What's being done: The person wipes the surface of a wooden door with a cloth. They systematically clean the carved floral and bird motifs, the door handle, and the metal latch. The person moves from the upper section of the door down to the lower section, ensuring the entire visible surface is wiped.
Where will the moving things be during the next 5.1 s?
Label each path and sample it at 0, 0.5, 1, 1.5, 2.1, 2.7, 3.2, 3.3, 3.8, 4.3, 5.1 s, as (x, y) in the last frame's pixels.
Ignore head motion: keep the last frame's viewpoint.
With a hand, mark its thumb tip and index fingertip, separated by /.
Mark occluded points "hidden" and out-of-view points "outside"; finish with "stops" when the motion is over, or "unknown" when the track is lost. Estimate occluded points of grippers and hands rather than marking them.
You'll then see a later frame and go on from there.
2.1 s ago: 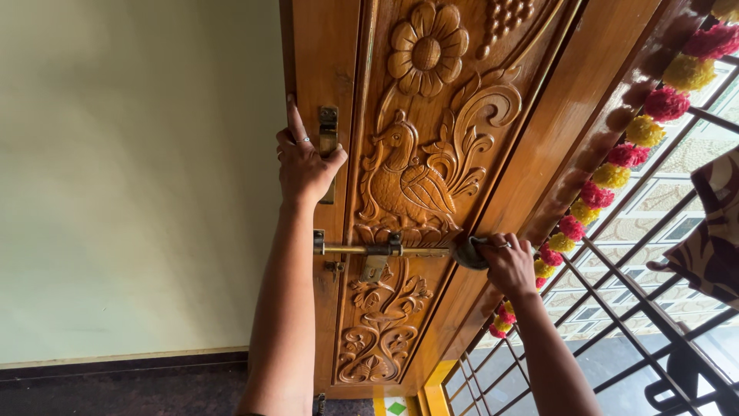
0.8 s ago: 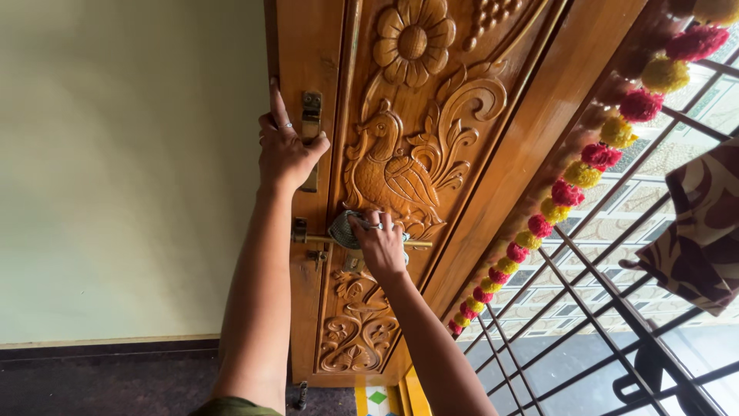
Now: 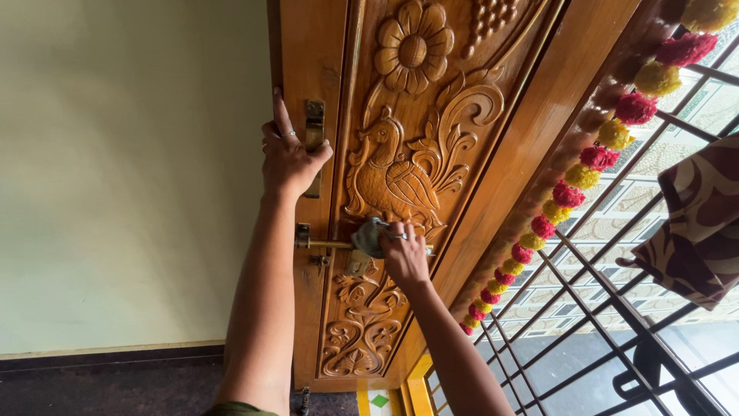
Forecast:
green striped cloth: (374, 237) (383, 231) (389, 238) (405, 234) (462, 242) (479, 172) (457, 214) (456, 215) (450, 234) (431, 249) (385, 258)
right hand: (393, 243)/(381, 230) (400, 236)/(387, 221) (408, 248)/(399, 237) (421, 240)/(406, 225) (473, 243)/(469, 222) (458, 199)/(470, 168) (435, 236)/(440, 213) (434, 239)/(440, 215) (422, 255)/(437, 233) (393, 264)/(425, 245) (381, 293)/(373, 257)

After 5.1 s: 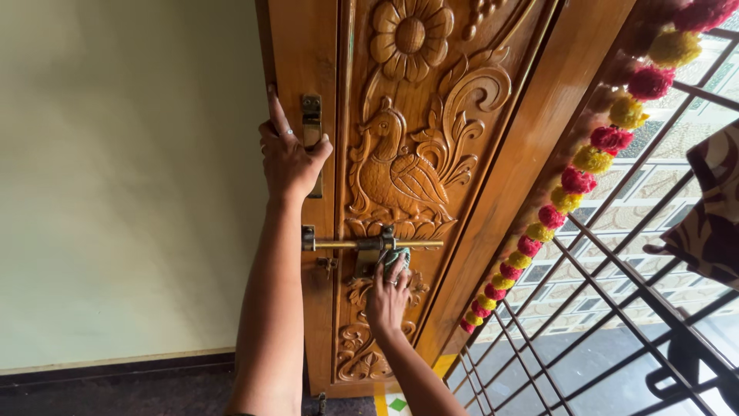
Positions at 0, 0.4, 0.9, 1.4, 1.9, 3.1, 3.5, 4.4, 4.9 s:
green striped cloth: (394, 258) (421, 260) (395, 263) (353, 317) (333, 282) (342, 263) (352, 271) (411, 268) (346, 264)
brass sliding door bolt with hasp: (368, 244) (368, 244) (368, 244) (342, 248) stops
right hand: (391, 294)/(382, 257) (420, 289)/(402, 260) (397, 291)/(375, 267) (371, 309)/(353, 279) (356, 276)/(346, 222) (344, 274)/(332, 261) (318, 288)/(304, 275) (427, 292)/(405, 264) (355, 292)/(340, 269)

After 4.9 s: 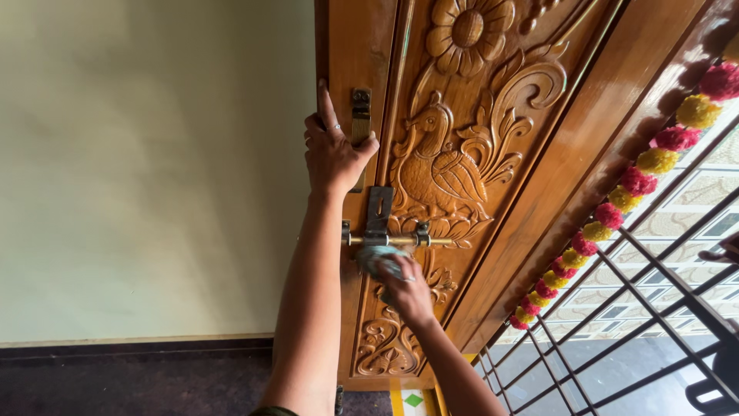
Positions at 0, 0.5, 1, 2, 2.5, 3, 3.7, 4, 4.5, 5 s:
green striped cloth: (380, 260) (377, 262) (487, 272) (491, 229) (446, 290) (399, 264) (397, 262) (430, 266) (385, 267) (435, 272)
left hand: (370, 136)/(317, 88) (371, 137)/(318, 89) (368, 134)/(320, 89) (370, 154)/(323, 120) (369, 166)/(322, 128) stops
right hand: (388, 288)/(374, 265) (395, 282)/(374, 260) (502, 283)/(494, 268) (486, 253)/(492, 230) (457, 306)/(442, 292) (410, 278)/(398, 255) (411, 269)/(398, 259) (440, 277)/(431, 255) (396, 272)/(377, 259) (452, 282)/(438, 265)

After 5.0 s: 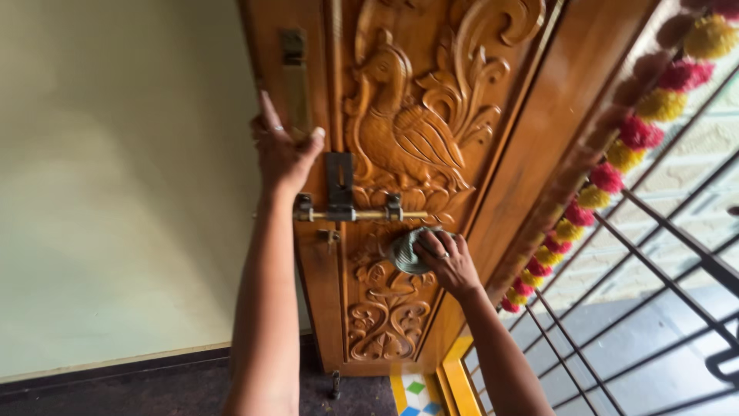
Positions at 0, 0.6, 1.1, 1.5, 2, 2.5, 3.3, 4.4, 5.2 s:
green striped cloth: (412, 251) (403, 264) (397, 241) (444, 242) (418, 244) (382, 248) (371, 246) (370, 266) (364, 271)
right hand: (431, 260)/(414, 242) (415, 273)/(390, 262) (412, 249)/(396, 235) (447, 257)/(446, 233) (425, 262)/(411, 242) (397, 264)/(382, 242) (391, 255)/(371, 234) (382, 283)/(364, 255) (383, 284)/(365, 262)

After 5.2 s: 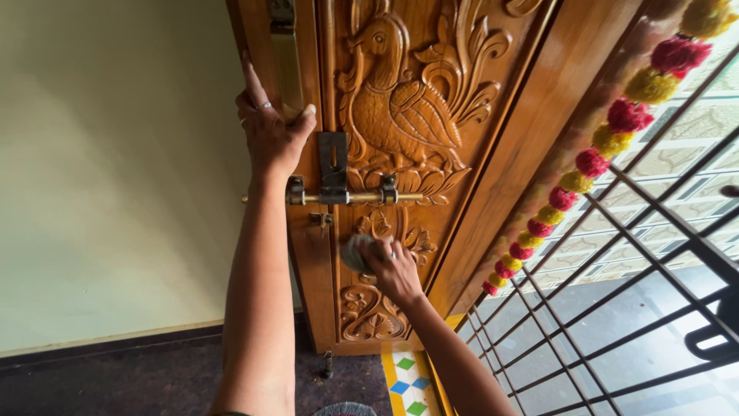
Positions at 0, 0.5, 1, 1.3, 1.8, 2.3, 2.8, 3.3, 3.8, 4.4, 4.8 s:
green striped cloth: (359, 253) (346, 247) (356, 255) (361, 257) (357, 249) (367, 258) (362, 267) (393, 258) (384, 244) (427, 276) (412, 241)
right hand: (378, 266)/(361, 243) (361, 258)/(342, 233) (368, 271)/(351, 251) (374, 269)/(355, 250) (376, 261)/(353, 238) (393, 260)/(361, 239) (374, 265)/(357, 242) (404, 256)/(384, 239) (407, 254)/(377, 237) (435, 274)/(423, 261) (422, 251)/(411, 239)

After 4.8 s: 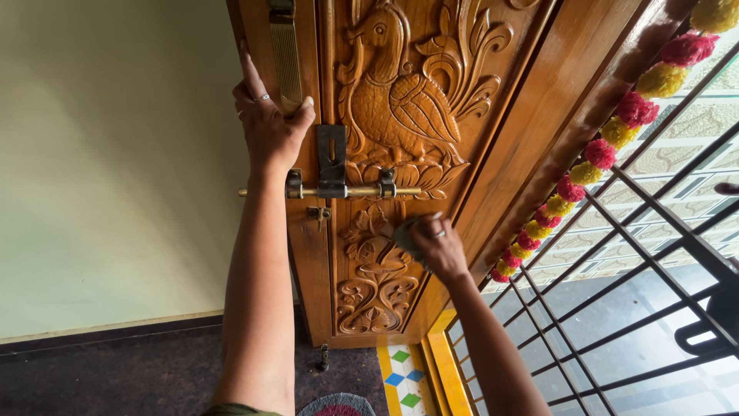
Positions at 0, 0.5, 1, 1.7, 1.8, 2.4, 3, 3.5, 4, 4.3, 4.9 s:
green striped cloth: (410, 237) (429, 224) (423, 250) (444, 223) (441, 229) (412, 266) (420, 258) (424, 257) (413, 261) (350, 277) (434, 245)
right hand: (420, 247)/(409, 235) (442, 233)/(429, 214) (437, 254)/(420, 247) (447, 241)/(454, 207) (440, 252)/(452, 215) (422, 271)/(414, 246) (431, 268)/(426, 244) (436, 257)/(438, 242) (425, 256)/(423, 248) (359, 276)/(365, 260) (442, 244)/(463, 242)

